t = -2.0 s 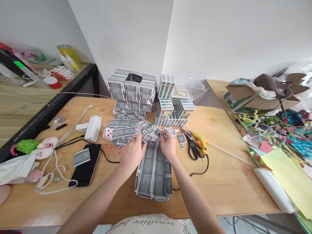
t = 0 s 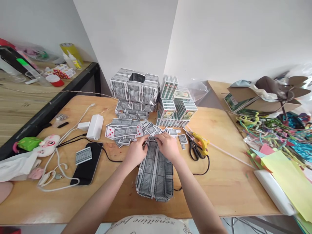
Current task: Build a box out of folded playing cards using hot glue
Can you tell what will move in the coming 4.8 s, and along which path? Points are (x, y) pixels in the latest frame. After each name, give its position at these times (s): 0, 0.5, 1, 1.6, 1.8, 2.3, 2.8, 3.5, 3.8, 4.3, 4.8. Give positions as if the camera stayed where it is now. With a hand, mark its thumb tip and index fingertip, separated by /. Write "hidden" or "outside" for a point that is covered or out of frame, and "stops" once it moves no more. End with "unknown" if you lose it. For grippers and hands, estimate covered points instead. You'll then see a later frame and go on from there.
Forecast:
left hand: (146, 146)/(150, 136) (146, 146)/(150, 135) (146, 145)/(151, 134) (146, 145)/(151, 134) (147, 145)/(151, 134) (148, 149)/(146, 131) (148, 151)/(149, 133) (149, 153)/(153, 138) (149, 152)/(153, 140) (150, 137)/(154, 141) (150, 137)/(154, 139)

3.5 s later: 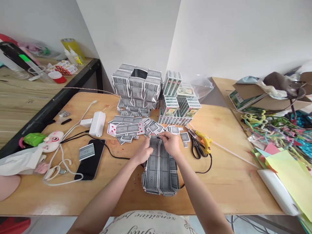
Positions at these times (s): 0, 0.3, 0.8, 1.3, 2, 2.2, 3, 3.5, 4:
left hand: (151, 150)/(155, 135) (151, 150)/(156, 137) (152, 134)/(156, 138) (153, 134)/(156, 136) (153, 135)/(158, 134) (153, 135)/(157, 132) (152, 137)/(156, 130) (152, 138)/(155, 132) (149, 144)/(149, 140)
right hand: (162, 136)/(158, 136) (163, 138)/(159, 137) (162, 137)/(158, 137) (162, 138)/(158, 136) (161, 139)/(156, 137) (161, 140)/(156, 137) (159, 141)/(154, 139) (160, 140)/(154, 139) (154, 138)/(150, 138)

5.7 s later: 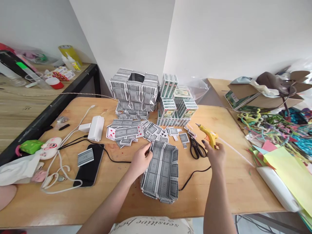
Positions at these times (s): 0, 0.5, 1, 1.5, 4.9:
yellow hot glue gun: hidden (172, 138) (169, 138) (168, 138) (171, 152)
left hand: (151, 152)/(154, 142) (151, 151)/(155, 142) (152, 152)/(156, 143) (152, 152)/(155, 143) (166, 166)/(172, 156)

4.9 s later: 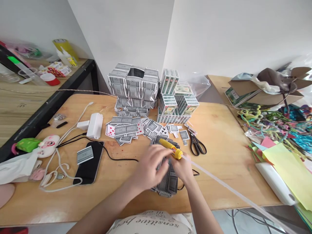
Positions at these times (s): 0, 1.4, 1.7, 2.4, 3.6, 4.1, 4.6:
yellow hot glue gun: (172, 149) (170, 143) (188, 137) (214, 141) (212, 143) stops
left hand: (167, 163)/(173, 153) (150, 153)/(154, 143) (151, 154)/(155, 144) (154, 144)/(156, 139) (154, 140)/(157, 140) (154, 140)/(157, 139) (155, 141)/(159, 140)
right hand: (167, 153)/(167, 158) (165, 146)/(164, 148) (181, 140)/(178, 141) (210, 142)/(209, 147) (164, 139)/(158, 137) (163, 140)/(157, 138) (163, 141)/(158, 140)

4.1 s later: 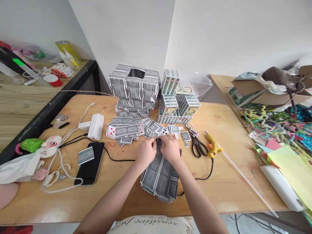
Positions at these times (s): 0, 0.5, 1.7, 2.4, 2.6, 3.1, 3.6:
left hand: (155, 141)/(157, 140) (156, 142)/(160, 141) (155, 144)/(159, 139) (156, 141)/(156, 146) stops

